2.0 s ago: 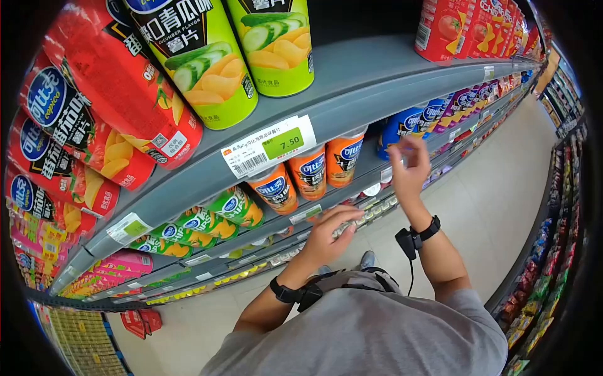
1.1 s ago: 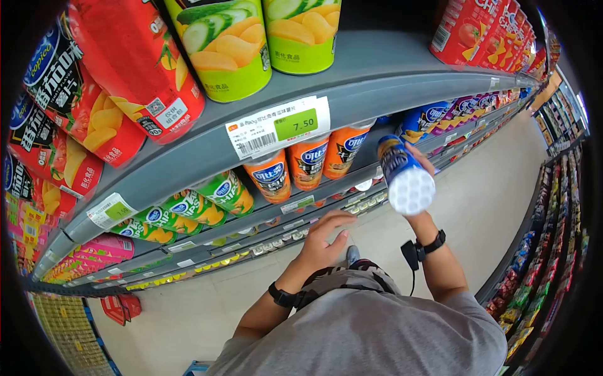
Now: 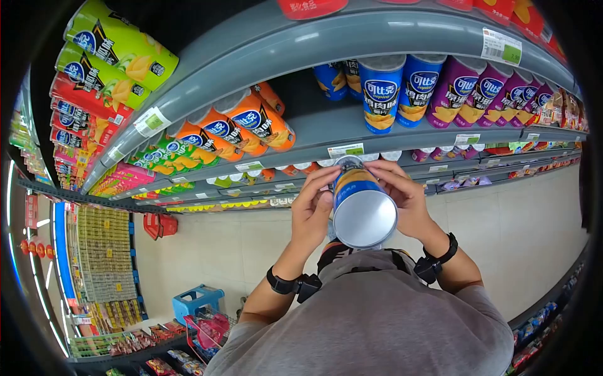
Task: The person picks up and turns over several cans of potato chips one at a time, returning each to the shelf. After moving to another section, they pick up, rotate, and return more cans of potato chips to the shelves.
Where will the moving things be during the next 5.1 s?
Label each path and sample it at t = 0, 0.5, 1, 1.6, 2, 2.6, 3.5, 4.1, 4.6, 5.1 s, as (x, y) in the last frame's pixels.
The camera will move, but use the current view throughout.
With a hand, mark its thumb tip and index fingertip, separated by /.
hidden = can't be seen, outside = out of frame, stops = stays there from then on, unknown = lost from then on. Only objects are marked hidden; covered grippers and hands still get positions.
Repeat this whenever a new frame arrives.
blue potato chip can: (361, 202) (391, 201) (393, 209) (385, 218) (382, 185) (319, 117) (316, 115) (321, 105) stops
blue potato chip can: (381, 92) (381, 92) (381, 92) (381, 92) (381, 92) (381, 92) (381, 92) (381, 92) (370, 113) (353, 170)
left hand: (335, 194)/(338, 170) (365, 189)/(365, 169) (364, 193)/(372, 181) (361, 195)/(373, 182) (364, 199)/(355, 162) (314, 145)/(295, 116) (310, 137)/(303, 98) (306, 145)/(301, 105) (298, 156)/(302, 124) (307, 169)/(311, 139)
right hand: (370, 211)/(368, 168) (396, 210)/(397, 168) (396, 225)/(406, 183) (387, 230)/(404, 192) (401, 212)/(405, 182) (345, 153)/(346, 115) (327, 128)/(335, 95) (369, 122)/(390, 107) (364, 112)/(397, 97) (341, 173)/(365, 141)

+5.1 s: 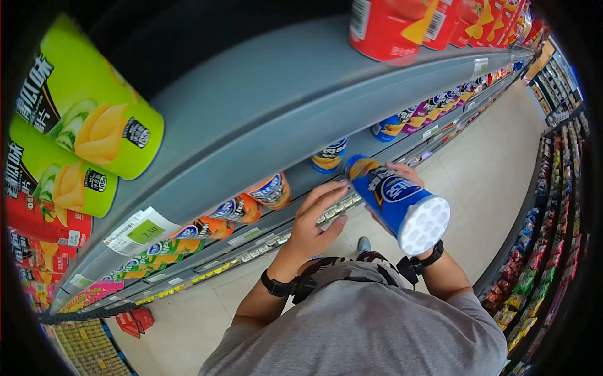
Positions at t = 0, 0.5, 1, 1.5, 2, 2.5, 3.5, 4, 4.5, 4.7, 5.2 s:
blue potato chip can: (394, 199) (434, 187) (439, 206) (402, 227) (368, 239) (354, 234) (414, 152) (387, 129) (375, 131) stops
blue potato chip can: (388, 127) (388, 127) (388, 127) (388, 127) (388, 127) (388, 127) (388, 127) (388, 127) (388, 127) (388, 127) (402, 113)
left hand: (345, 216)/(342, 186) (435, 199)/(409, 167) (437, 206)/(427, 187) (386, 225)/(378, 204) (337, 222)/(345, 212) (318, 213)/(333, 208) (421, 181)/(398, 155) (395, 162)/(371, 133) (391, 178)/(371, 138) (389, 185)/(372, 145) (372, 225)/(380, 200)
right hand: (370, 206)/(394, 170) (445, 202)/(444, 178) (442, 213)/(441, 180) (410, 227)/(397, 196) (362, 245)/(375, 215) (350, 243)/(366, 218) (423, 180)/(410, 144) (399, 145)/(396, 115) (381, 146)/(388, 114) (382, 144)/(390, 116) (390, 121)/(417, 101)

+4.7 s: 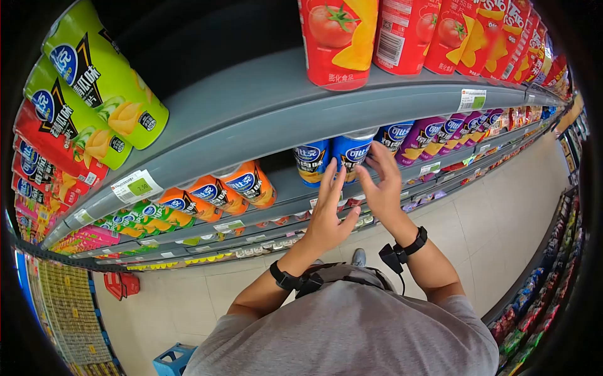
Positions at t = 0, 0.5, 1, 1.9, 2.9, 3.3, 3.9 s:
blue potato chip can: (392, 136) (392, 142) (400, 145) (430, 219) (453, 221) (441, 210) (415, 170)
left hand: (357, 207)/(342, 165) (335, 242)/(346, 219) (337, 243)/(345, 221) (423, 218)/(418, 198) (444, 215)/(440, 204) (433, 219)/(429, 203) (403, 201)/(402, 181)
right hand: (359, 168)/(372, 142) (377, 148)/(408, 132) (377, 161)/(409, 141) (442, 233)/(446, 199) (462, 228)/(461, 199) (454, 228)/(454, 199) (414, 200)/(422, 161)

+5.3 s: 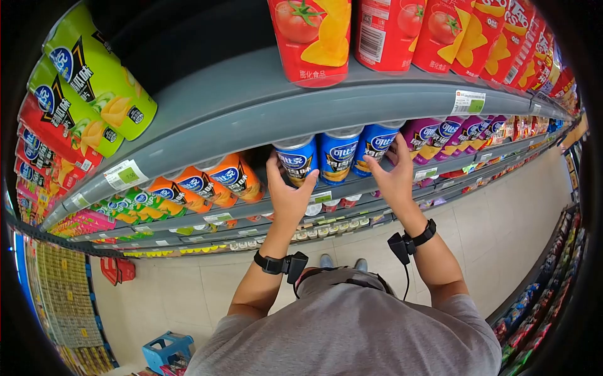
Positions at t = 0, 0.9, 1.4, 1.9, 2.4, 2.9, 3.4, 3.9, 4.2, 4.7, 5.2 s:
purple potato chip can: (421, 137) (424, 142) (421, 146) (428, 214) (442, 221) (455, 218) (460, 215) (465, 211) (464, 207) (462, 212) (441, 202)
left hand: (316, 172)/(281, 149) (330, 213)/(321, 195) (343, 217)/(340, 199) (413, 225)/(418, 203) (444, 219)/(434, 198) (461, 212)/(447, 199) (466, 214)/(450, 205) (479, 230)/(457, 221) (483, 223)/(461, 213) (458, 218)/(446, 207) (432, 213)/(422, 190)
right hand: (366, 158)/(389, 128) (422, 151)/(463, 126) (406, 164)/(425, 135) (437, 222)/(431, 200) (463, 225)/(456, 196) (474, 217)/(465, 198) (478, 216)/(468, 200) (481, 204)/(465, 201) (485, 203)/(467, 197) (494, 202)/(473, 183) (477, 200)/(452, 176)

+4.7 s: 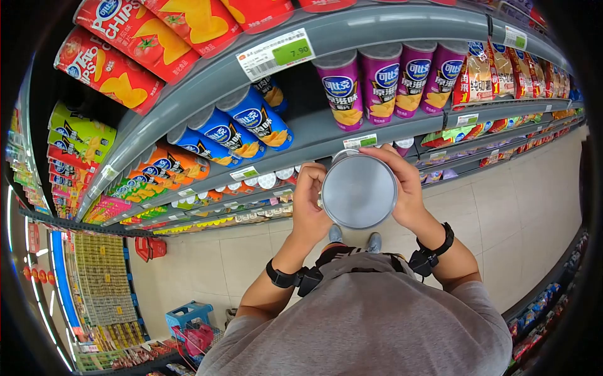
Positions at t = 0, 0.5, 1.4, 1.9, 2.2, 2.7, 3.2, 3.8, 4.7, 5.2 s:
purple potato chip can: (359, 190) (312, 177) (318, 130) (307, 112) (301, 112) (301, 107) stops
purple potato chip can: (341, 90) (341, 90) (341, 90) (341, 90) (341, 90) (338, 95) (362, 172) (410, 229) (430, 252) (402, 224)
left hand: (350, 197)/(329, 183) (298, 188)/(282, 163) (282, 158)/(277, 128) (292, 153)/(276, 110) (293, 151)/(276, 111) (290, 164)/(293, 148) (301, 186)/(311, 170) (402, 258)/(433, 227) (433, 269)/(463, 217) (411, 228)/(415, 181)
right hand: (382, 180)/(361, 151) (328, 176)/(314, 145) (311, 148)/(317, 117) (307, 125)/(317, 95) (319, 121)/(331, 88) (326, 106)/(351, 83) (386, 132)/(401, 121) (428, 191)/(412, 194) (430, 209)/(421, 220) (402, 193)/(389, 201)

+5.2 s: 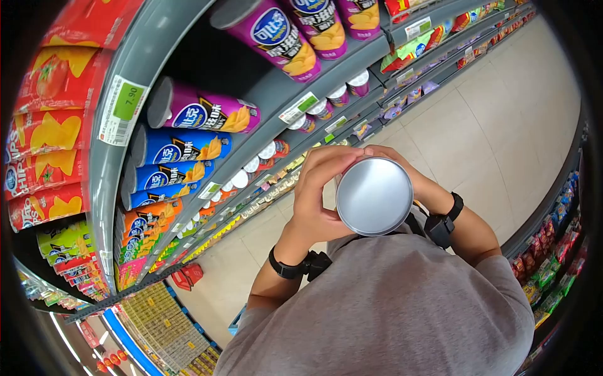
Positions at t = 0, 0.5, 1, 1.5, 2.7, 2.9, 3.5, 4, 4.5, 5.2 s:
purple potato chip can: (373, 195) (313, 175) (263, 141) (251, 84) (233, 80) stops
purple potato chip can: (270, 36) (270, 36) (270, 36) (270, 36) (274, 47) (275, 42) (294, 68) (348, 96) (399, 149) (401, 151)
left hand: (379, 205)/(353, 156) (319, 208)/(286, 187) (277, 196)/(286, 200) (254, 153)/(225, 114) (273, 160)/(247, 120) (271, 165)/(250, 127) (280, 170)/(268, 136) (298, 165)/(281, 133) (393, 173)/(380, 134) (391, 160)/(361, 124)
right hand: (367, 150)/(356, 163) (339, 140)/(327, 150) (295, 164)/(289, 131) (264, 126)/(263, 94) (256, 51)/outside (254, 55)/(248, 2) (262, 110)/(267, 46) (327, 138)/(322, 63) (404, 104)/(380, 97) (431, 131)/(387, 105)

